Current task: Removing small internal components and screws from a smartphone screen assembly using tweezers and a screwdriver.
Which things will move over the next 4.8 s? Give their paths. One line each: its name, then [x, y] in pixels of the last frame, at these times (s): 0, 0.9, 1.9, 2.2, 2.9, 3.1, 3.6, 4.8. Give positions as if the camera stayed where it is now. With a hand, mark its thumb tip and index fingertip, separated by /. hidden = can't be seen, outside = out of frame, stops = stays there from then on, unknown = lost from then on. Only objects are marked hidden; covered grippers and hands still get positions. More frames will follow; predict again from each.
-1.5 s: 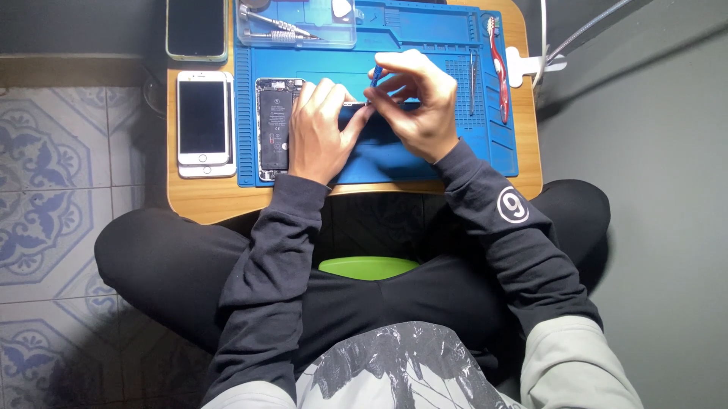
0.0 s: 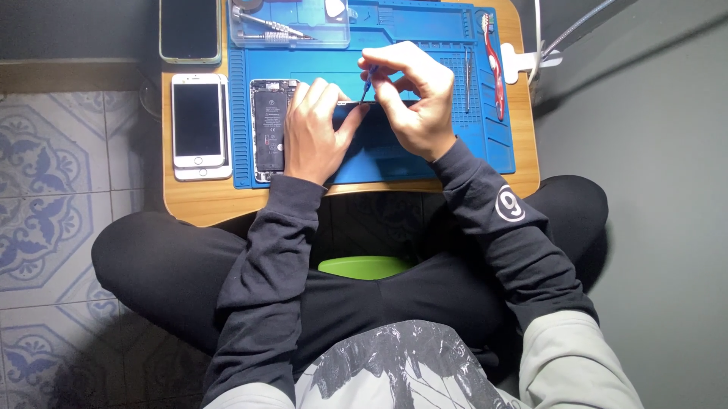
blue precision screwdriver: [369, 81] [372, 81] [370, 78] [372, 77] [374, 76] [379, 73] [422, 59] [433, 61]
left hand: [364, 103]/[342, 111] [366, 103]/[343, 110] [365, 104]/[341, 110] [365, 104]/[342, 111] [365, 104]/[344, 110] [365, 105]/[343, 111] [359, 99]/[341, 105] [365, 142]/[341, 97]
right hand: [374, 74]/[364, 58] [366, 78]/[361, 56] [371, 78]/[362, 54] [371, 76]/[363, 52] [366, 84]/[371, 45] [371, 78]/[383, 37] [410, 66]/[432, 25] [420, 66]/[442, 28]

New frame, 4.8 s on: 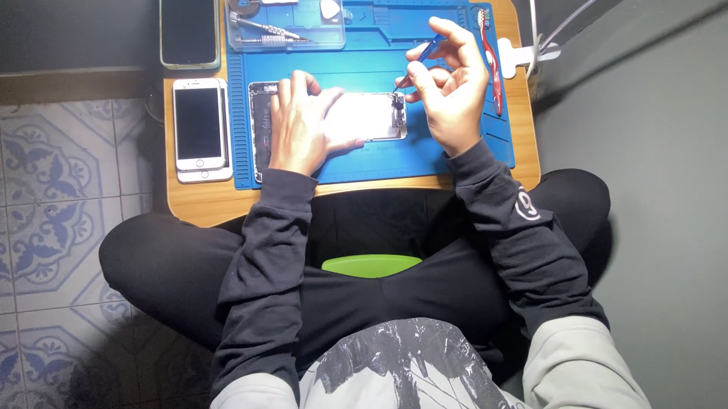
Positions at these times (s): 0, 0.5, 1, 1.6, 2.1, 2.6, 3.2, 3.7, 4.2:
blue precision screwdriver: [422, 58] [421, 59] [404, 71] [402, 74] [394, 67] [328, 18] [269, 1] [267, 11] [267, 11]
left hand: [362, 141]/[337, 98] [367, 131]/[354, 97] [379, 117]/[382, 109] [374, 112]/[376, 111] [366, 107]/[361, 107] [368, 109]/[368, 111] [367, 105]/[369, 126] [386, 122]/[383, 123] [384, 126]/[381, 126]
right hand: [412, 64]/[432, 25] [410, 66]/[429, 26] [394, 79]/[412, 39] [393, 80]/[411, 42] [404, 64]/[412, 63] [347, 24]/[345, 21] [283, 15]/[281, 12] [390, 20]/[389, 23] [457, 67]/[463, 61]

